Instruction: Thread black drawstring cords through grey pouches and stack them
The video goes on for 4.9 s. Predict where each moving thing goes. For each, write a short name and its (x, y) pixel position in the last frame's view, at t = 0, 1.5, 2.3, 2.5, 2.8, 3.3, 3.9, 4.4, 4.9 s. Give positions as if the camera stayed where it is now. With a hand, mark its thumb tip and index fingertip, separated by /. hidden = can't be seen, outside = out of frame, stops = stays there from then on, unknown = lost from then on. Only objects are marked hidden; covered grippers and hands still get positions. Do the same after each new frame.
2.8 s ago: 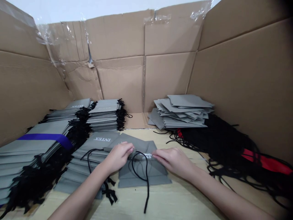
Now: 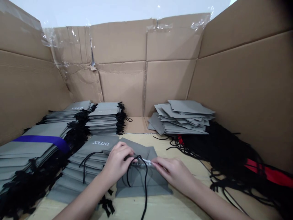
grey INTEX pouch: (130, 153) (133, 156) (133, 156) (133, 155) (133, 152) (131, 155) (129, 153) (132, 155) (132, 147)
black drawstring cord: (146, 171) (146, 170) (147, 170) (149, 172) (148, 172) (145, 176) (143, 182) (144, 175) (144, 168)
thin metal threading needle: (148, 162) (150, 160) (150, 160) (150, 161) (149, 162) (147, 163) (147, 170) (147, 168) (148, 165)
left hand: (135, 156)/(134, 159) (132, 151)/(133, 158) (133, 153)/(134, 159) (136, 157)/(137, 159) (133, 156)/(135, 158) (136, 157)/(135, 159) (137, 165)/(138, 168) (143, 171)/(138, 172) (134, 160)/(135, 161)
right hand: (156, 163)/(152, 166) (158, 164)/(153, 163) (159, 164)/(154, 164) (158, 164)/(154, 165) (156, 165)/(153, 167) (155, 167)/(154, 172) (158, 176)/(155, 181) unknown

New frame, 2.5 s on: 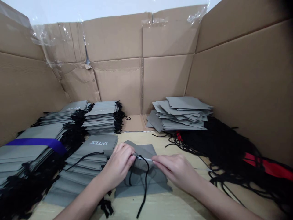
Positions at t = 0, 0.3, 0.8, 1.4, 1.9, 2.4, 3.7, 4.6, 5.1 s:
grey INTEX pouch: (131, 154) (131, 151) (129, 154) (127, 152) (131, 154) (130, 146) (129, 152) (118, 153) (117, 154)
black drawstring cord: (147, 170) (146, 171) (144, 175) (141, 180) (143, 173) (143, 166) (152, 180) (149, 171) (149, 174)
thin metal threading needle: (148, 159) (148, 160) (145, 162) (145, 169) (146, 166) (147, 163) (148, 166) (151, 155) (152, 159)
left hand: (133, 155)/(135, 158) (131, 155)/(133, 157) (134, 156)/(133, 158) (136, 164)/(136, 167) (141, 169)/(137, 170) (133, 159)/(133, 159) (143, 165)/(142, 168) (136, 157)/(135, 161) (138, 160)/(135, 162)
right hand: (156, 162)/(153, 163) (155, 163)/(151, 165) (153, 165)/(152, 170) (157, 174)/(154, 179) unknown

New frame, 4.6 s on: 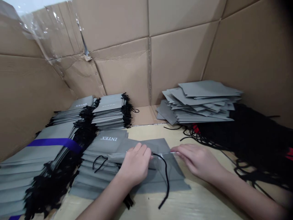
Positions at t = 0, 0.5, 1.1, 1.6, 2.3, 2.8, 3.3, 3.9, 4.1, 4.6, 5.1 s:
grey INTEX pouch: (130, 152) (130, 152) (135, 142) (135, 144) (138, 147) (142, 150) (142, 151) (144, 153) (146, 153) (142, 152) (145, 151)
black drawstring cord: (166, 171) (167, 174) (163, 160) (166, 157) (171, 160) (173, 163) (174, 162) (176, 161) (174, 163) stops
thin metal threading needle: (167, 153) (167, 156) (168, 146) hidden hidden hidden hidden hidden hidden hidden hidden
left hand: (150, 155)/(149, 159) (152, 159)/(149, 161) (122, 141)/(123, 140) (120, 140)/(123, 140) (125, 139)/(127, 141) (130, 142)/(131, 143) (129, 142)/(130, 143) (131, 145)/(132, 145) (132, 145)/(133, 146) (127, 147)/(129, 147) (129, 145)/(128, 147)
right hand: (177, 153)/(172, 155) (180, 157)/(174, 162) (177, 145)/(170, 146) (191, 145)/(176, 144) (181, 145)/(173, 149) (173, 150)/(172, 155) (174, 150)/(168, 147) (180, 151)/(173, 154) (178, 153)/(171, 155) (178, 149)/(178, 156) (173, 149)/(169, 148)

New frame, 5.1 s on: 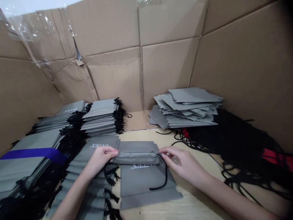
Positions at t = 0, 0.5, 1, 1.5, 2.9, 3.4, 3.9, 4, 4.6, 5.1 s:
grey INTEX pouch: (136, 158) (142, 159) (142, 156) (143, 154) (144, 160) (145, 157) (145, 160) stops
black drawstring cord: (166, 171) (166, 175) (169, 174) (171, 174) (174, 178) (172, 177) (173, 179) (173, 178) (180, 185) (177, 184)
left hand: (120, 152)/(119, 155) (122, 154)/(124, 154) (123, 153)/(122, 149) (120, 148)/(119, 149) (111, 152)/(117, 156) (121, 153)/(121, 154) (121, 151)/(123, 153) (120, 151)/(123, 151) (122, 156)/(125, 154) (122, 154)/(124, 152)
right hand: (164, 155)/(160, 154) (162, 157)/(161, 159) (168, 158)/(166, 159) (170, 158)/(170, 158) (168, 158)/(173, 158) (169, 157)/(170, 157) (168, 157)/(172, 157) (166, 157)/(171, 156) (162, 159)/(168, 162) (162, 158)/(171, 160)

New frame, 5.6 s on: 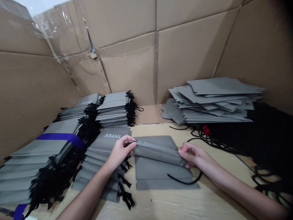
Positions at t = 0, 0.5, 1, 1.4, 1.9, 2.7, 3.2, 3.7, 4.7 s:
grey INTEX pouch: (158, 152) (158, 153) (156, 151) (155, 152) (159, 149) (158, 147) (158, 150) (157, 149) (157, 146)
black drawstring cord: (195, 181) (193, 184) (188, 186) (186, 188) (193, 186) (192, 184) (192, 179) (194, 178) (196, 172)
left hand: (137, 143)/(136, 141) (134, 144)/(135, 140) (134, 140)/(132, 138) (130, 143)/(132, 139) (133, 141)/(133, 140) (131, 146)/(134, 151) (132, 147)/(133, 154) (137, 152)/(132, 154) (138, 149)/(131, 157)
right hand: (177, 151)/(185, 155) (178, 150)/(186, 157) (177, 153)/(184, 160) (178, 155)/(182, 162) (184, 153)/(188, 159) (183, 153)/(187, 158) (182, 147)/(188, 153) (182, 147)/(188, 153) (184, 144)/(188, 147)

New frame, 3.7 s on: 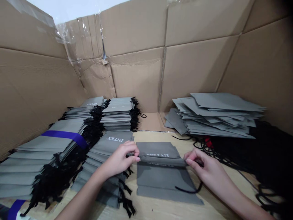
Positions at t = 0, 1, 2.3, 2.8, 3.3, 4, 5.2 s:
grey INTEX pouch: (160, 157) (161, 154) (162, 158) (161, 160) (163, 153) (166, 152) (168, 151)
black drawstring cord: (198, 190) (199, 184) (202, 193) (201, 198) (204, 190) (213, 189) (146, 152)
left hand: (142, 157)/(136, 160) (143, 154)/(135, 162) (139, 147)/(139, 148) (138, 148)/(139, 146) (133, 143)/(134, 143) (137, 152)/(141, 151) (136, 151)/(133, 153)
right hand: (186, 158)/(191, 164) (188, 155)/(191, 158) (182, 158)/(188, 164) (181, 160)/(187, 167) (185, 152)/(193, 162) (190, 152)/(194, 157) (192, 149)/(196, 153)

